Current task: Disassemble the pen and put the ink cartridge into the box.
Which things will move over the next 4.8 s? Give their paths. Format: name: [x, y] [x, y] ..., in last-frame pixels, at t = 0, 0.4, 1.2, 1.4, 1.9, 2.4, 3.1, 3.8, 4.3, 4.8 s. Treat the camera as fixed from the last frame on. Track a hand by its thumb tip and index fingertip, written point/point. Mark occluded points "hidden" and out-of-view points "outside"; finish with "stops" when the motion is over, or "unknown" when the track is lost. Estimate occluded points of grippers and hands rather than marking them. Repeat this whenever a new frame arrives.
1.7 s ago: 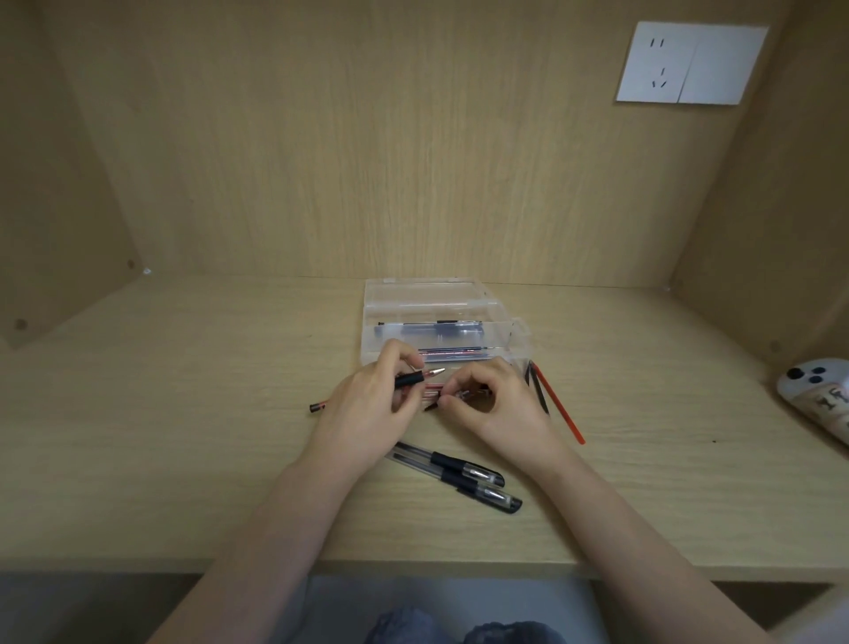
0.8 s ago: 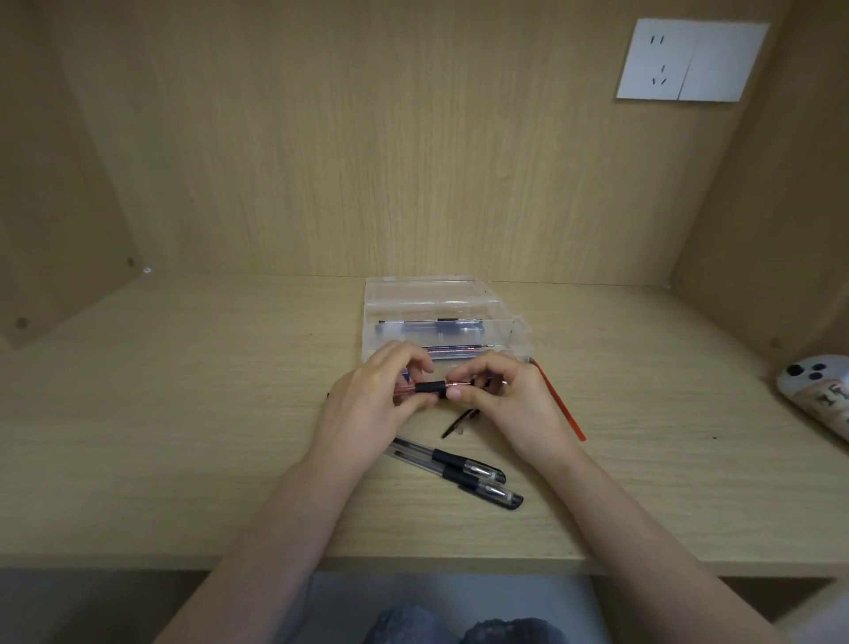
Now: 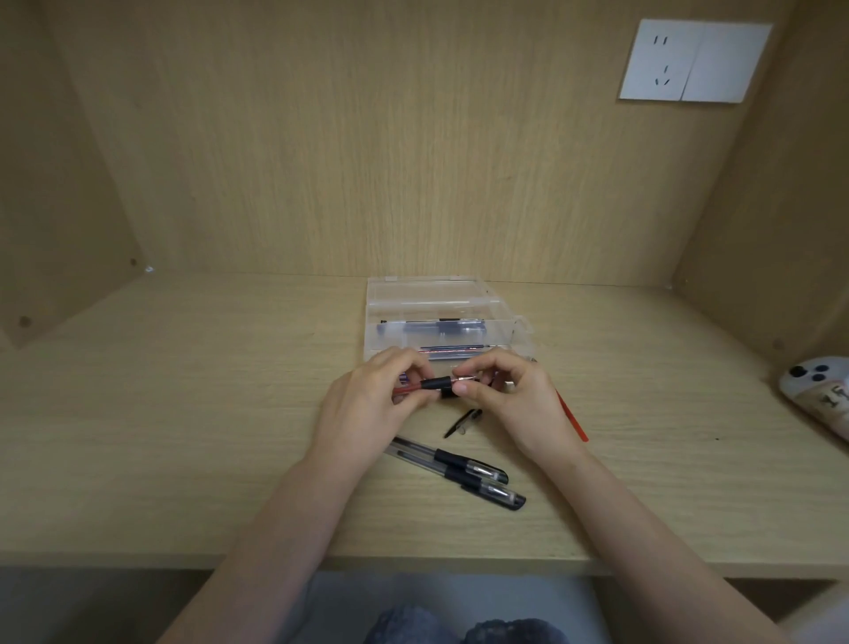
clear gel pen with black grip: [407, 388] [406, 387] [406, 377] [409, 378] [409, 382] [413, 391] [414, 383] [411, 382] [396, 362] [400, 366]
red ink refill: hidden hidden hidden [459, 367] [558, 364] [556, 408] hidden hidden hidden hidden
black ink refill: hidden hidden hidden hidden hidden hidden hidden [446, 348] [472, 341] [510, 321]
silver cone pen tip: [459, 380] [460, 378] [418, 419] [407, 430] stops
left hand: [441, 394]/[431, 382] [442, 394]/[429, 380] [430, 371]/[426, 371] [436, 375]/[430, 373] [440, 379]/[435, 379] [448, 387]/[443, 389] [442, 380]/[439, 384] [439, 378]/[436, 382] [420, 356]/[417, 355] [422, 360]/[421, 359]
right hand: [452, 386]/[454, 373] [452, 382]/[458, 370] [446, 386]/[447, 375] [462, 364]/[458, 359] [578, 306]/[568, 319] [538, 339]/[553, 367] [457, 333]/[465, 350] [458, 345]/[470, 359] [473, 343]/[469, 333] [537, 306]/[516, 307]

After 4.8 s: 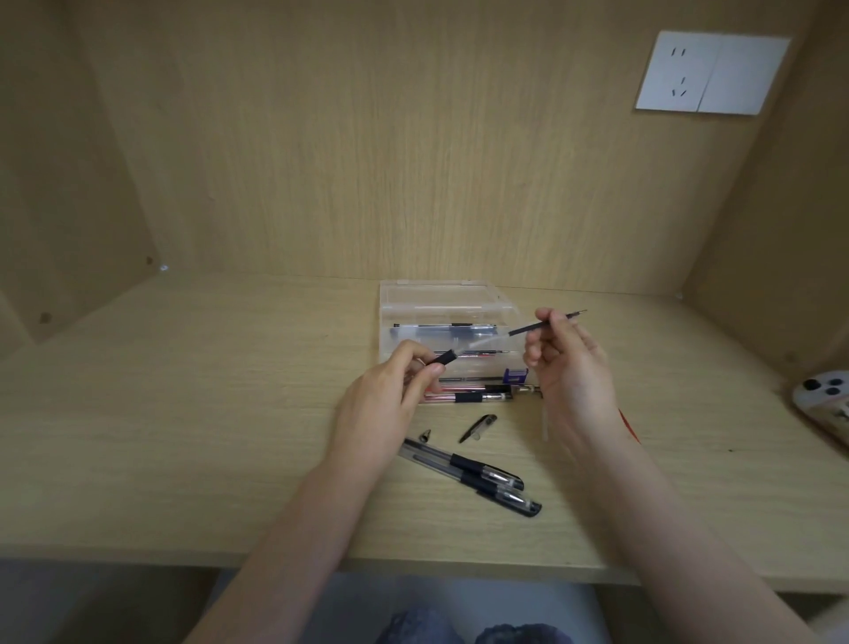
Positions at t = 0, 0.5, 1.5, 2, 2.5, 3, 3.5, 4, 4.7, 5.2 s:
clear gel pen with black grip: [417, 370] [420, 376] [417, 376] [423, 384] [423, 385] [425, 386] [418, 378] [419, 377] [429, 385] [430, 378]
clear pen cap with black clip: [479, 428] [479, 428] [479, 428] [479, 428] [479, 428] [479, 428] [479, 428] [458, 430] [483, 378] [479, 370]
black ink refill: [527, 328] [502, 339] [467, 367] hidden hidden hidden hidden hidden hidden hidden
silver cone pen tip: [424, 436] [424, 436] hidden hidden hidden hidden [474, 362] [475, 364] hidden hidden
left hand: [439, 365]/[437, 365] [446, 373]/[442, 369] [445, 378]/[439, 366] [452, 393]/[443, 379] [456, 393]/[446, 380] [457, 395]/[447, 381] [449, 381]/[441, 371] [449, 380]/[443, 371] [458, 395]/[449, 379] [454, 383]/[448, 371]
right hand: [554, 314]/[533, 314] [518, 327]/[500, 327] [488, 373]/[489, 361] [478, 384]/[477, 371] [475, 382]/[476, 371] [499, 355]/[485, 392] [490, 373]/[480, 387] [465, 435]/[473, 425] [495, 379]/[487, 370] [480, 373]/[477, 347]

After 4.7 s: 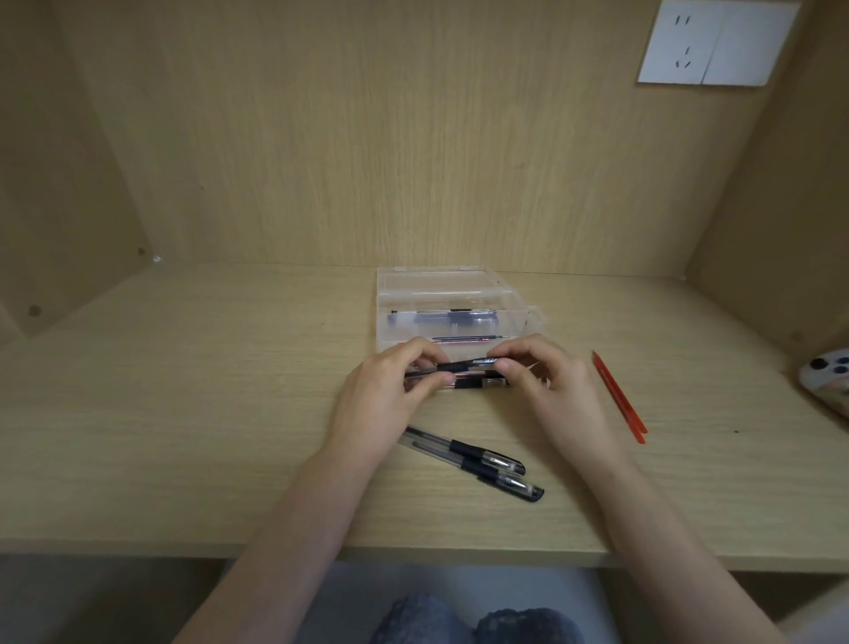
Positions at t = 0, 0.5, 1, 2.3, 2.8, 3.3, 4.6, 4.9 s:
clear gel pen with black grip: [427, 370] [428, 364] [447, 293] hidden hidden hidden hidden hidden
clear gel pen with black grip: [466, 466] [466, 466] [466, 466] [411, 380] [422, 380] [402, 374] [416, 387] [416, 386]
clear pen cap with black clip: [483, 363] [479, 355] [485, 292] hidden hidden hidden hidden hidden
clear pen cap with black clip: [520, 487] [520, 487] [520, 487] [461, 380] [479, 370] [490, 371] [459, 399] [459, 399]
silver cone pen tip: hidden hidden hidden hidden hidden [446, 364] [468, 381] [472, 379]
left hand: [457, 381]/[448, 365] [453, 369]/[447, 356] [457, 303]/[459, 292] [423, 388]/[422, 378] [458, 374]/[463, 369] [449, 373]/[442, 358] [463, 391]/[446, 370] [455, 382]/[446, 373]
right hand: [495, 363]/[487, 355] [480, 358]/[476, 331] [481, 358]/[471, 382] [463, 368]/[461, 377] [463, 377]/[462, 358] [469, 377]/[472, 368] [464, 387]/[467, 370] [465, 384]/[469, 367]

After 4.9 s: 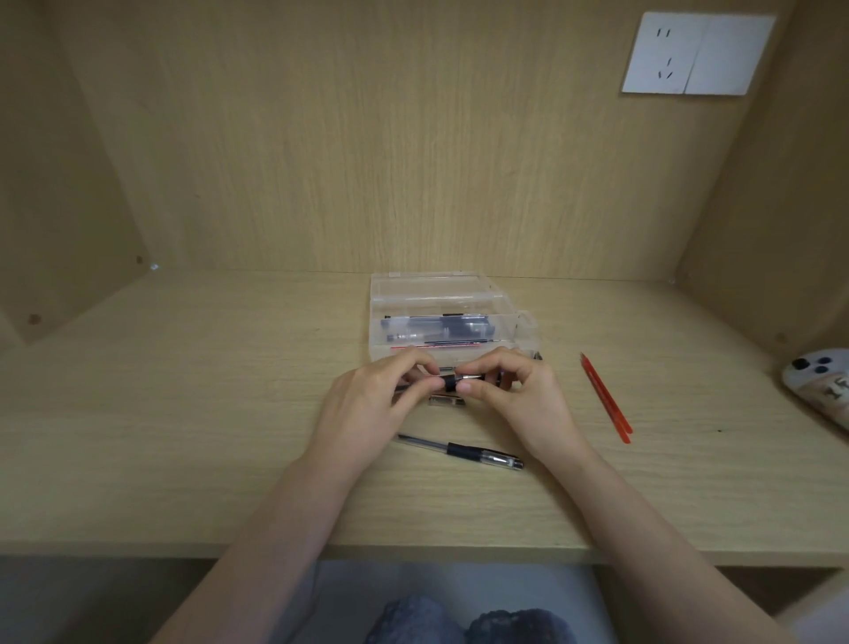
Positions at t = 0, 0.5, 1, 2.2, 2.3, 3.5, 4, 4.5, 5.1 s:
clear gel pen with black grip: [405, 388] [401, 389] [393, 372] [410, 391] [411, 390] [410, 389] [402, 375] stops
black ink refill: hidden hidden [439, 351] [572, 375] [568, 388] hidden hidden hidden hidden
black ink refill: [452, 366] [452, 366] [452, 366] [452, 366] [452, 366] [445, 357] [453, 307] [490, 337] [498, 337]
silver cone pen tip: [460, 381] [461, 380] hidden [456, 417] stops
left hand: [444, 385]/[436, 376] [442, 379]/[434, 376] [424, 367]/[414, 363] [448, 394]/[441, 382] [448, 397]/[440, 383] [445, 392]/[441, 384] [428, 370]/[425, 365] [423, 369]/[423, 364] [430, 374]/[425, 370]
right hand: [454, 386]/[457, 370] [455, 386]/[458, 369] [453, 381]/[457, 384] [559, 309]/[556, 320] [551, 325]/[553, 341] [459, 363]/[480, 358] [493, 314]/[490, 302] [537, 320]/[513, 323] [545, 320]/[522, 322]

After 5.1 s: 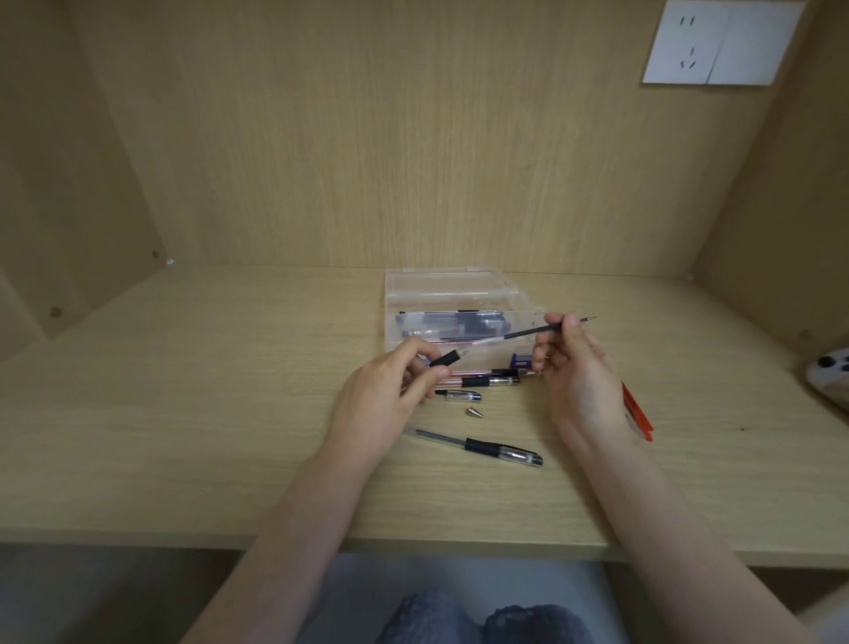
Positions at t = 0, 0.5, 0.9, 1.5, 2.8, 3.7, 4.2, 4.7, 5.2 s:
clear pen cap with black clip: [459, 394] [459, 394] [459, 394] [459, 394] [459, 394] [459, 394] [457, 396] [495, 363] [480, 368]
black ink refill: [529, 332] [525, 338] [518, 335] [460, 344] hidden hidden hidden hidden hidden
silver cone pen tip: [474, 413] [474, 413] [474, 413] [470, 407] [480, 377] [475, 376] [468, 353] [470, 361] hidden
left hand: [448, 370]/[443, 365] [448, 372]/[445, 365] [442, 370]/[439, 362] [439, 364]/[435, 353] [457, 392]/[448, 375] [458, 391]/[450, 378] [445, 371]/[438, 359] [446, 377]/[440, 365] [456, 385]/[448, 374]
right hand: [565, 316]/[541, 318] [559, 322]/[534, 322] [546, 322]/[521, 320] [463, 410]/[475, 405] [490, 355]/[474, 369] [473, 374]/[474, 377] [461, 405]/[461, 392] [514, 345]/[500, 341] [490, 365]/[481, 352]

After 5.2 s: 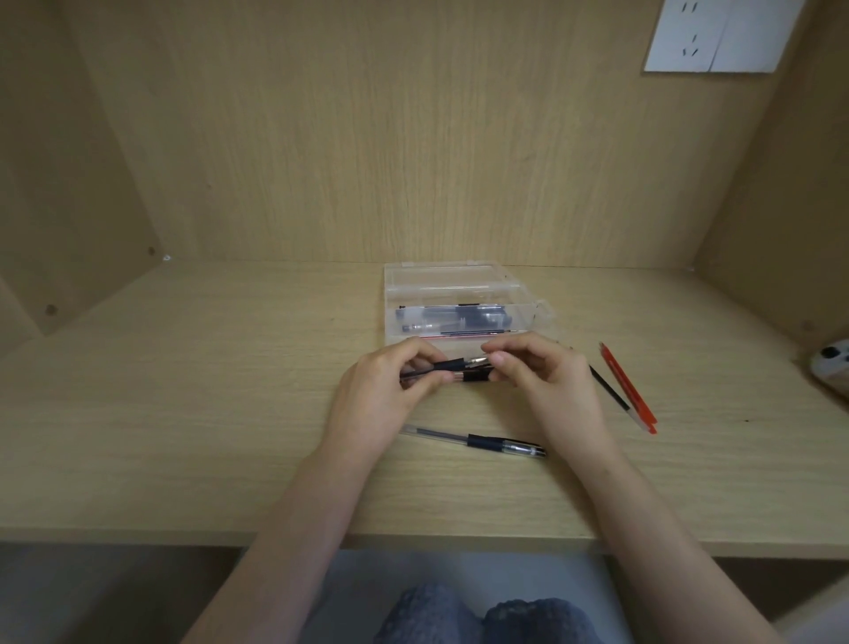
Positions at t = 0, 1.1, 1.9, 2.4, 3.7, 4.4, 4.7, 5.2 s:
clear gel pen with black grip: [419, 372] [430, 280] hidden hidden hidden hidden hidden hidden
clear gel pen with black grip: [468, 440] [468, 440] [476, 441] [427, 376] [409, 375] [417, 380] stops
clear pen cap with black clip: [483, 361] [481, 269] hidden hidden hidden hidden hidden hidden
clear pen cap with black clip: [524, 449] [524, 449] [524, 449] [479, 368] [472, 386] [471, 410] stops
left hand: [458, 379]/[450, 367] [444, 282]/[449, 273] [477, 443]/[477, 417] [440, 387]/[434, 376] [446, 376]/[431, 359] [458, 390]/[454, 375] [468, 394]/[455, 362] [461, 394]/[439, 368]
right hand: [492, 358]/[483, 345] [491, 342]/[484, 332] [507, 338]/[487, 342] [485, 343]/[474, 364] [467, 383]/[469, 379] [463, 377]/[465, 378] [466, 382]/[468, 374] [469, 375]/[472, 364]

